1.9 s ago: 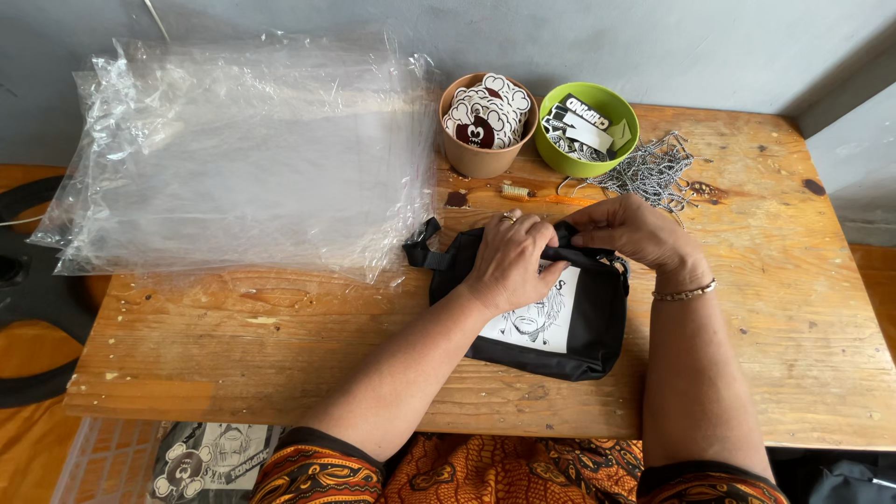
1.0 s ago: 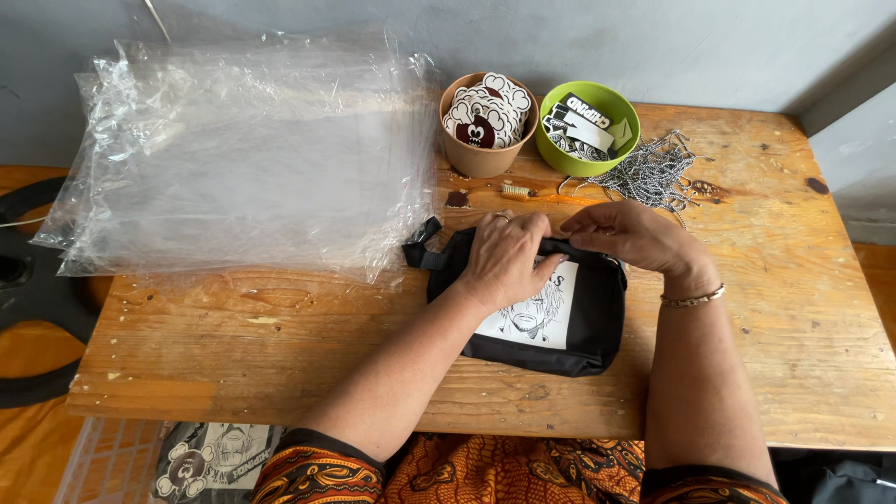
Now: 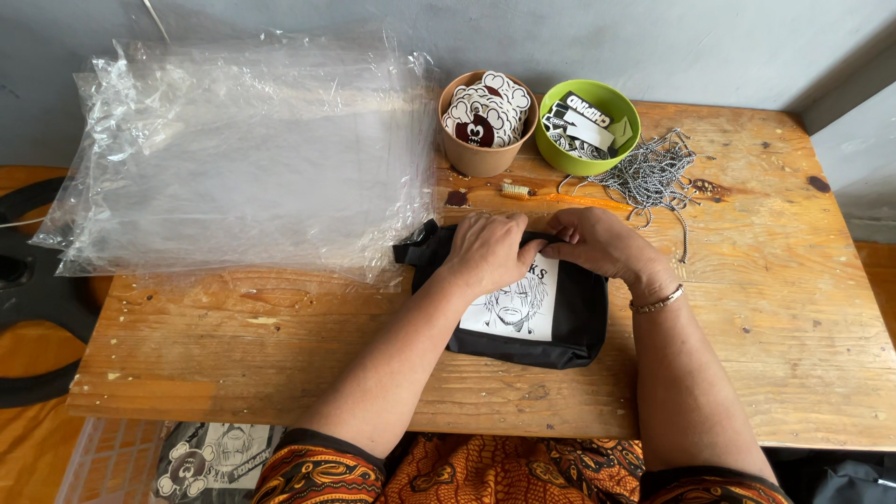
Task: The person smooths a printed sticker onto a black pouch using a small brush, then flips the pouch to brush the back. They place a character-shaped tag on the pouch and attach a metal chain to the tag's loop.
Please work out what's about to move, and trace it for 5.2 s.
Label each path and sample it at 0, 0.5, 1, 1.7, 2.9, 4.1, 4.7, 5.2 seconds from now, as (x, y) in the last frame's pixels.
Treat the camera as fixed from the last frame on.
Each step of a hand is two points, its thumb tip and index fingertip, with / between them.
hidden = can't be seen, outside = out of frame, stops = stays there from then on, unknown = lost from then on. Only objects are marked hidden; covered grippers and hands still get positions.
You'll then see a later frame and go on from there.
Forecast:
black pouch with printed sticker: (511, 295) (513, 293) (511, 291) (506, 295) (525, 299) (539, 301) (539, 303) (535, 293)
left hand: (538, 243)/(521, 240) (533, 231)/(517, 233) (530, 221)/(508, 229) (515, 230)/(502, 239) (524, 248)/(527, 217) (532, 250)/(528, 212) (533, 254)/(532, 241) (537, 235)/(536, 234)
right hand: (544, 255)/(549, 238) (543, 247)/(543, 236) (536, 227)/(537, 232) (515, 208)/(544, 247) (537, 248)/(538, 236) (552, 256)/(556, 244) (559, 263)/(568, 247) (555, 255)/(566, 250)

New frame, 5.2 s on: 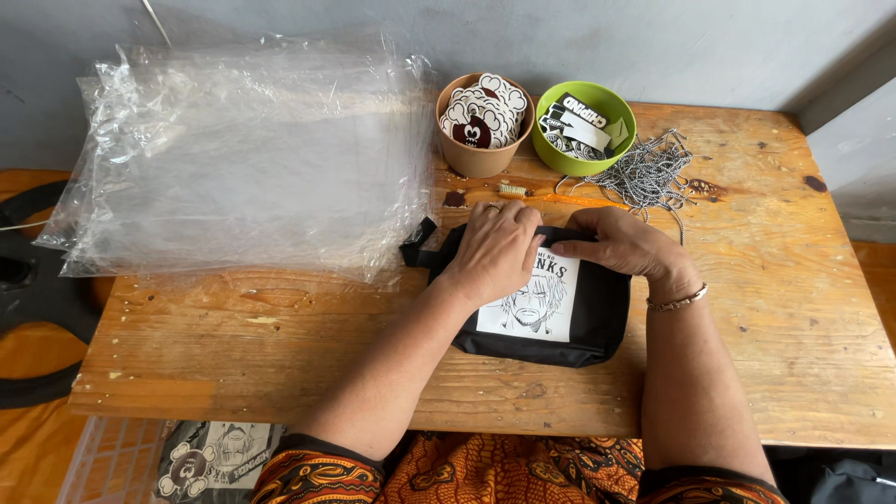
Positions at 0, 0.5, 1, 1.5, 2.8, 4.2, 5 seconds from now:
left hand: (535, 235)/(535, 234) (520, 227)/(509, 231) (503, 224)/(508, 218) (545, 255)/(537, 247) (546, 288)/(512, 229) (533, 297)/(515, 230) (556, 299)/(518, 230)
right hand: (554, 255)/(564, 250) (555, 243)/(564, 240) (553, 224)/(565, 235) (536, 209)/(554, 200) (550, 255)/(601, 215) (502, 294)/(523, 247) (564, 251)/(596, 214)

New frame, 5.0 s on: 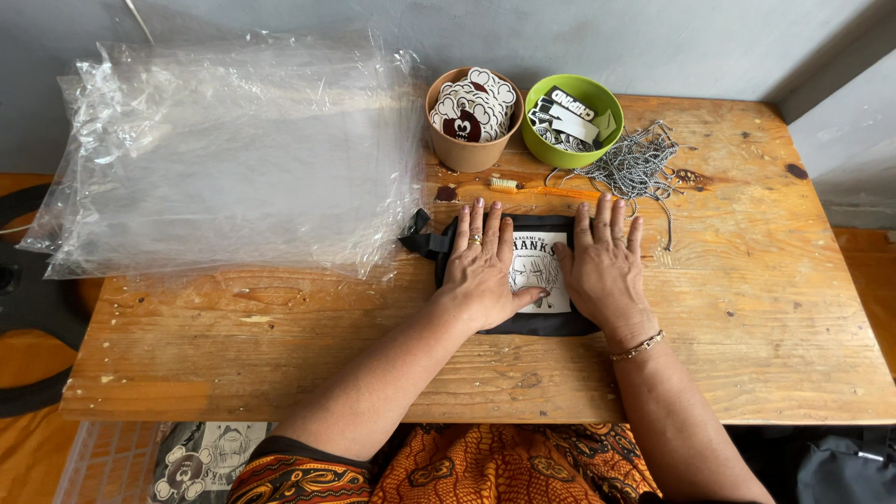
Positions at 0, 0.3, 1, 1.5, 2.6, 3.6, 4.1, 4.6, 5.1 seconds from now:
small orange toothbrush: (542, 190) (542, 190) (537, 190) (539, 166) (572, 235) (563, 237) (613, 220) (539, 291) (588, 297)
left hand: (548, 290)/(509, 222) (533, 284)/(507, 222) (549, 289)/(510, 226) (548, 287)/(510, 224) (550, 285)/(505, 194) (550, 286)/(503, 193) (556, 273)/(509, 192) (531, 237)/(505, 179) (543, 257)/(520, 200)
right hand: (555, 242)/(585, 205) (495, 283)/(516, 235) (548, 200)/(539, 190) (546, 178)/(538, 164) (584, 244)/(590, 237) (574, 247)/(581, 241) (618, 232)/(628, 230) (550, 293)/(544, 284) (604, 298)/(610, 303)

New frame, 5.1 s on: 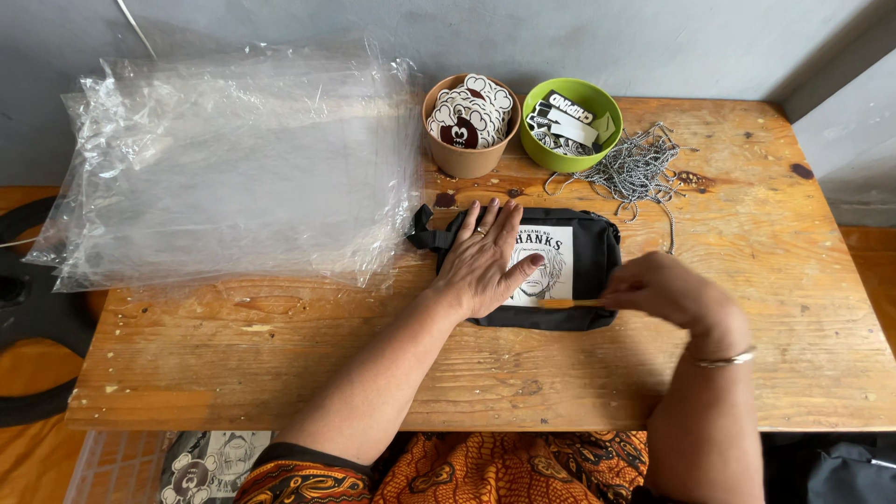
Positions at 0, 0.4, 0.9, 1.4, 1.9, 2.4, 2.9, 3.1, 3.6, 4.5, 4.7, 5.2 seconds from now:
small orange toothbrush: (588, 302) (534, 300) (613, 252) (569, 255) (625, 232) (592, 232) (544, 237) (549, 242) (565, 235) (551, 234) (578, 216) (595, 215)
left hand: (542, 262)/(519, 205) (543, 261)/(517, 205) (547, 306)/(522, 213) (553, 306)/(513, 211) (550, 310)/(505, 196) (551, 314)/(506, 192) (546, 304)/(504, 190) (527, 301)/(506, 191) (549, 315)/(510, 193) (541, 309)/(502, 186) stops
right hand: (606, 303)/(612, 308) (537, 302)/(550, 305) (626, 255)/(630, 257) (581, 260)/(580, 249) (625, 235)/(630, 225) (587, 233)/(591, 226) (547, 253)/(554, 246) (559, 250)/(563, 248) (568, 250)/(577, 243) (558, 246)/(564, 243) (579, 237)/(589, 230) (597, 234)/(608, 227)

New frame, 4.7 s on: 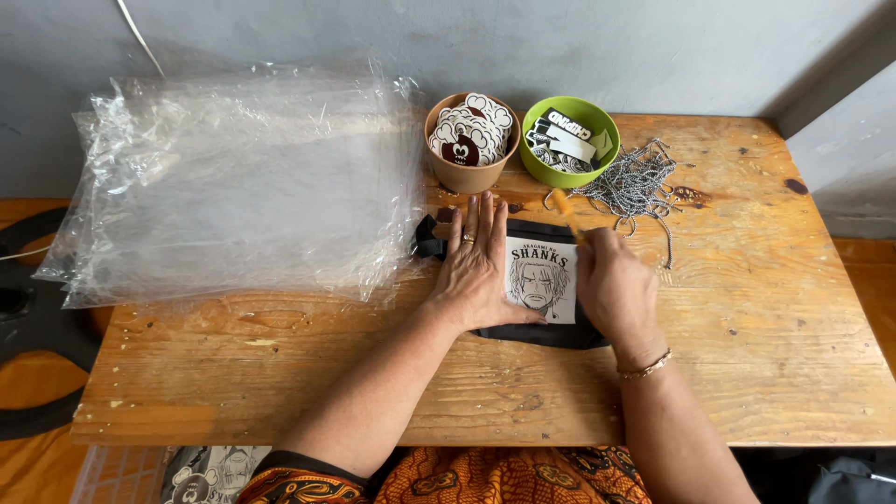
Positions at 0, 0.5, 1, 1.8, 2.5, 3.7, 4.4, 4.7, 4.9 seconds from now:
black pouch with printed sticker: (533, 281) (535, 282) (535, 282) (540, 280) (532, 280) (530, 304) (546, 224) (522, 260) (523, 260)
small orange toothbrush: (577, 232) (594, 232) (574, 239) (540, 272) (548, 252) (610, 248) (683, 234) (589, 276) (599, 252)
left hand: (544, 326)/(503, 202) (540, 326)/(501, 201) (543, 326)/(503, 201) (519, 318)/(507, 199) (484, 246)/(483, 203) (488, 262)/(485, 260) (497, 242)/(507, 231) (515, 329)/(505, 285) (524, 265)/(506, 227)
right hand: (578, 253)/(588, 246) (596, 250)/(606, 244) (581, 256)/(592, 255) (538, 279)/(542, 269) (554, 269)/(557, 257) (593, 266)/(605, 233) (623, 233)/(634, 217) (603, 314)/(605, 284) (613, 276)/(616, 264)

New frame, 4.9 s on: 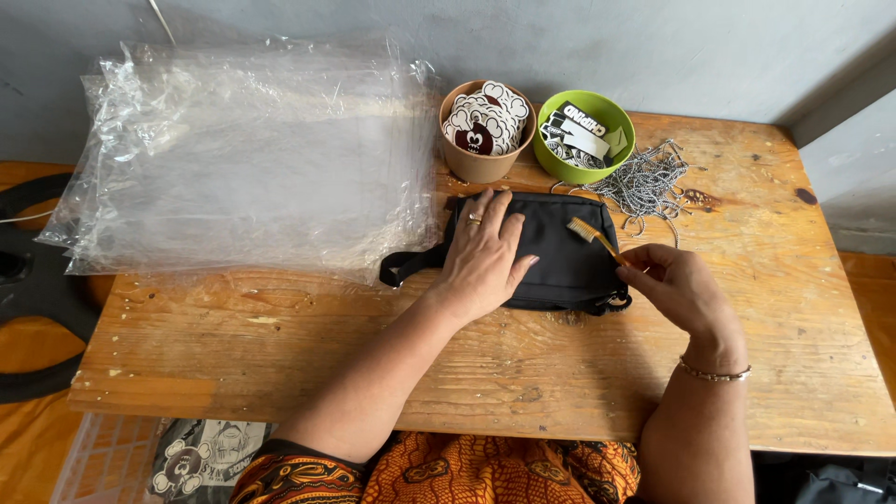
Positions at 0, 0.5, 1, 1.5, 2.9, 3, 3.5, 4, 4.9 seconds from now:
black pouch with printed sticker: (533, 252) (534, 256) (535, 256) (533, 255) (535, 255) (535, 257) (511, 252) stops
small orange toothbrush: (609, 248) (525, 226) (533, 230) (588, 230) (523, 234) (528, 231) (563, 247) (617, 284) (605, 246)
left hand: (535, 256)/(518, 218) (537, 288)/(522, 243) (535, 288)/(544, 254) (534, 288)/(544, 255) (530, 288)/(542, 256) (533, 287)/(545, 255) (538, 280)/(519, 252) (550, 283)/(550, 239) (553, 289)/(538, 238)
right hand: (621, 273)/(624, 262) (542, 239)/(535, 232) (551, 246)/(539, 235) (603, 247)/(594, 236) (542, 256)/(532, 241) (546, 251)/(537, 238) (572, 260)/(569, 253) (639, 296)/(645, 303) (624, 259)/(617, 244)

